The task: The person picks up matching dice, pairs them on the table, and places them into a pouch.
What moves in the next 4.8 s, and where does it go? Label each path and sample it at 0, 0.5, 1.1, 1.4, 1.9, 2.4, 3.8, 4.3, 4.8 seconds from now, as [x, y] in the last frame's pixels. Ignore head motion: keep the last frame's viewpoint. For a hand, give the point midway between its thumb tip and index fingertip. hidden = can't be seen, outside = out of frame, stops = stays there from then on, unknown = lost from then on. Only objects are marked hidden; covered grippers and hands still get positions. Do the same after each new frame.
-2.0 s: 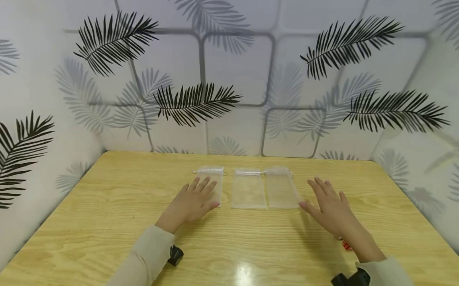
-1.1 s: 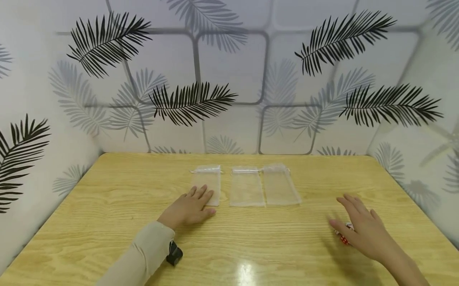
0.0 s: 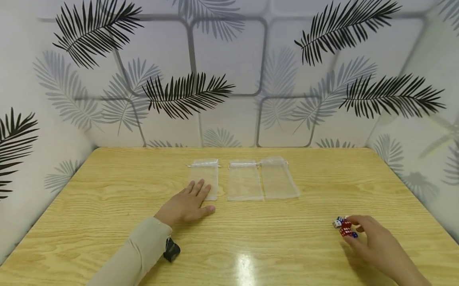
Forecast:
red die with white pips: [345, 230] [345, 231] [346, 231] [346, 230] [345, 231] [341, 233] [290, 230] stops
right hand: [337, 223] [337, 224] [337, 221] [337, 222] [336, 226] [330, 228] [284, 226] [297, 223] [327, 220]

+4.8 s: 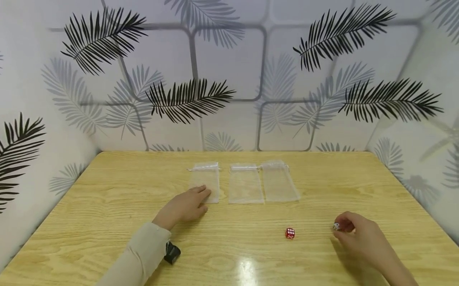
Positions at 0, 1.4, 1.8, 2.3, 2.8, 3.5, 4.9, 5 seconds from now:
red die with white pips: [345, 226] [343, 220] [343, 219] [338, 221] [319, 224] [300, 228] [297, 231] [296, 231]
right hand: [327, 222] [333, 215] [333, 215] [329, 217] [313, 218] [295, 222] [290, 224] [289, 224]

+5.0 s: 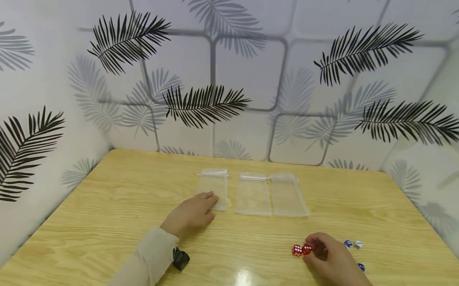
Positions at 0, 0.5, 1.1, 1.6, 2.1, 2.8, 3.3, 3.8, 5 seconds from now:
sheer white drawstring pouch: [214, 188] [214, 188] [214, 188] [215, 187] [219, 189] [226, 192] [237, 198] [247, 203] [256, 207]
left hand: [219, 200] [220, 200] [219, 196] [214, 189] [215, 195] [218, 194] [228, 196] [234, 200] [243, 191]
right hand: [298, 240] [301, 231] [285, 220] [281, 221] [276, 220] [273, 219] [267, 212] [264, 204] [270, 208]

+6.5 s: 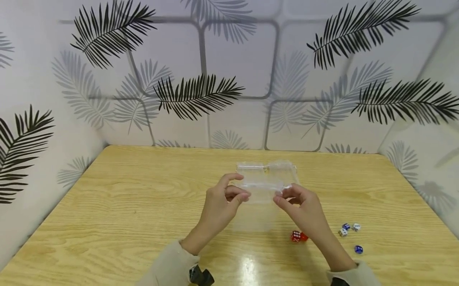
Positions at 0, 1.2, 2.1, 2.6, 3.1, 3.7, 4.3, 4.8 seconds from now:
sheer white drawstring pouch: [255, 203] [257, 203] [261, 205] [264, 211] [264, 209] [264, 205] stops
left hand: [247, 183] [249, 185] [248, 187] [253, 189] [255, 193] [257, 196] [255, 198] [255, 200]

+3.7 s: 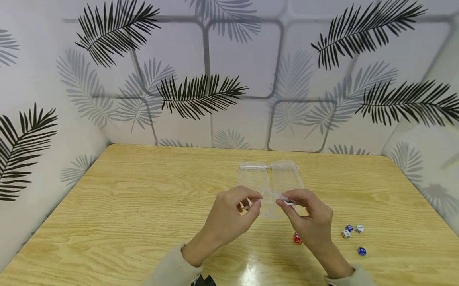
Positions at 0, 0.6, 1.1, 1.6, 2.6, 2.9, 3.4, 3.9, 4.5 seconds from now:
sheer white drawstring pouch: [268, 205] [266, 202] [265, 205] [259, 203] [253, 199] stops
left hand: [260, 196] [258, 198] [257, 200] [251, 196] [245, 193] stops
right hand: [280, 194] [279, 193] [279, 194] [269, 198] [283, 197] [288, 202] [300, 217] [302, 229] [302, 224]

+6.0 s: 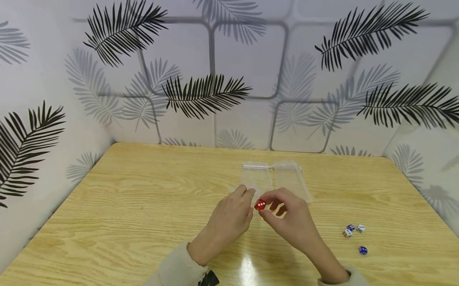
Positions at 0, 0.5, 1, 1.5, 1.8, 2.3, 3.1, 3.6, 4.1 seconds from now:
sheer white drawstring pouch: [252, 195] [248, 194] [254, 201] [256, 206] stops
red die with white pips: [300, 236] [300, 236] [300, 236] [300, 236] [300, 236] [300, 236] [300, 236] [287, 223] [273, 209]
right hand: [260, 201] [259, 201] [263, 202] [275, 207] [287, 213] [296, 222] [293, 231] [282, 218] [269, 205]

